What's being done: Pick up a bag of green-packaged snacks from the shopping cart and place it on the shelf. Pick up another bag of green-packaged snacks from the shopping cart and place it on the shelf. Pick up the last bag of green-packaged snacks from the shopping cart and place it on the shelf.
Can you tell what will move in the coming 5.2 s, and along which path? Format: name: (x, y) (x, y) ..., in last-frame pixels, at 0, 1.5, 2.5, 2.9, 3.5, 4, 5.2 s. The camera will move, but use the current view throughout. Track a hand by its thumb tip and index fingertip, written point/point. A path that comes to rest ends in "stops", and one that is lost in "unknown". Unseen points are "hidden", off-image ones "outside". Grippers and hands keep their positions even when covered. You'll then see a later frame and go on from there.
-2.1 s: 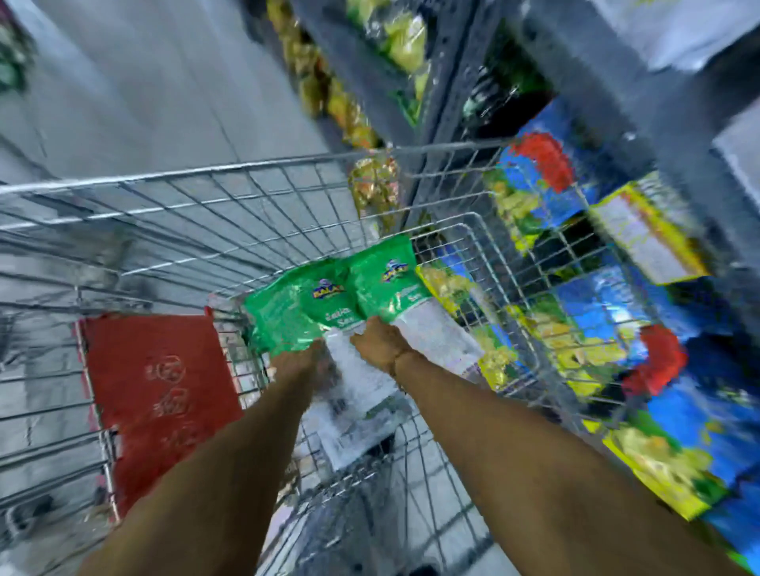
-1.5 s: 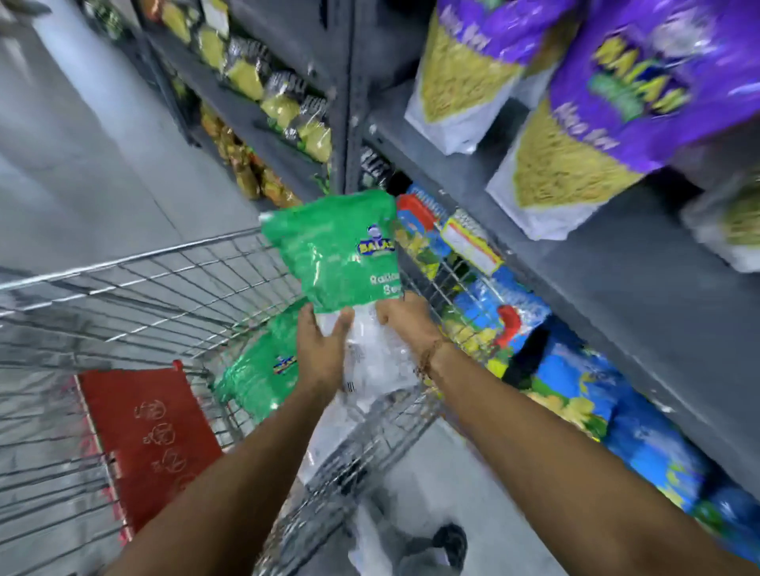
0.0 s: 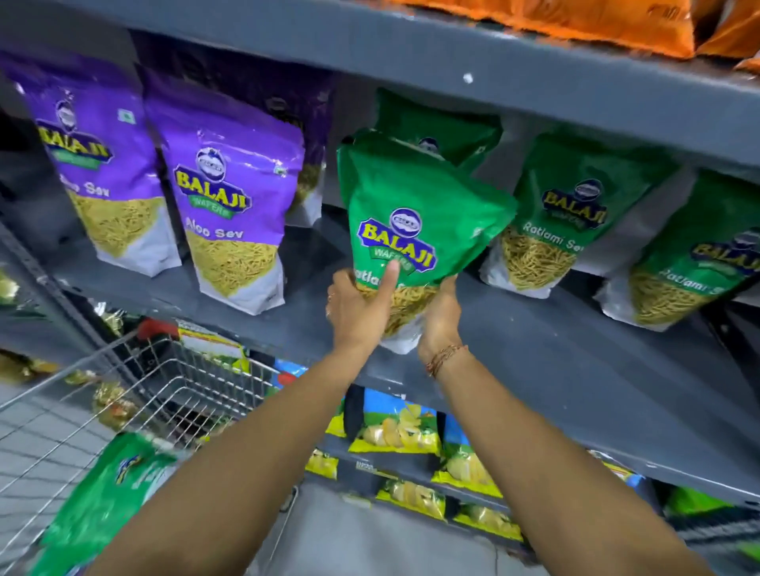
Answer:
green Balaji Ratlami Sev bag: hidden (100, 378) (630, 319) (633, 296) (652, 290) stops
green Balaji Ratlami Sev bag: outside outside outside outside outside outside (660, 395)
left hand: (395, 262)/(365, 274) (114, 423)/(82, 403) (542, 340)/(551, 382) (573, 316)/(536, 306) (102, 476)/(120, 482) outside (605, 444)/(592, 399)
right hand: (447, 269)/(418, 264) (189, 380)/(190, 371) (631, 329)/(624, 325) (609, 324)/(578, 306) (247, 385)/(238, 399) outside (736, 440)/(705, 400)

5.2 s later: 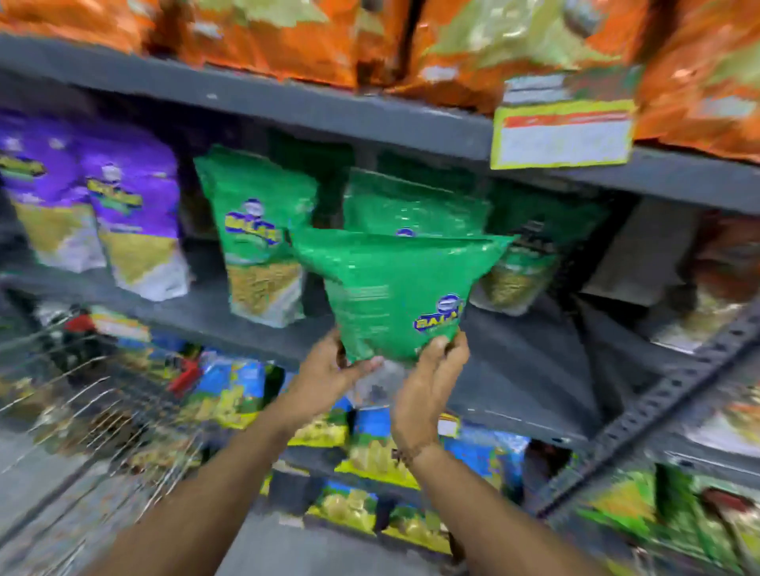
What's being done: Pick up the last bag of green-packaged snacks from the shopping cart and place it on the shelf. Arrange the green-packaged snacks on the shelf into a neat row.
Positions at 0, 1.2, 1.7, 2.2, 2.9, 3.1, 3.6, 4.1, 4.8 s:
green Balaji Ratlami Sev bag: (413, 214) (413, 214) (413, 214) (413, 214) (413, 214) (413, 214) (400, 263) stops
green Balaji Ratlami Sev bag: (394, 309) (546, 296) (548, 300) (548, 300) (548, 300) (548, 300) (548, 300) (548, 300) (554, 314)
left hand: (382, 361)/(380, 331) (499, 317)/(496, 308) (425, 304)/(429, 322) (212, 206)/(225, 210) (228, 254)/(216, 265) (307, 287)/(311, 292) (369, 250)/(371, 251) (432, 306)/(423, 320) (548, 323)/(524, 316)
right hand: (446, 338)/(448, 322) (565, 317)/(543, 309) (523, 353)/(500, 358) (307, 208)/(306, 217) (300, 262)/(298, 275) (419, 298)/(398, 302) (442, 265)/(440, 268) (556, 342)/(528, 345) (606, 323)/(564, 320)

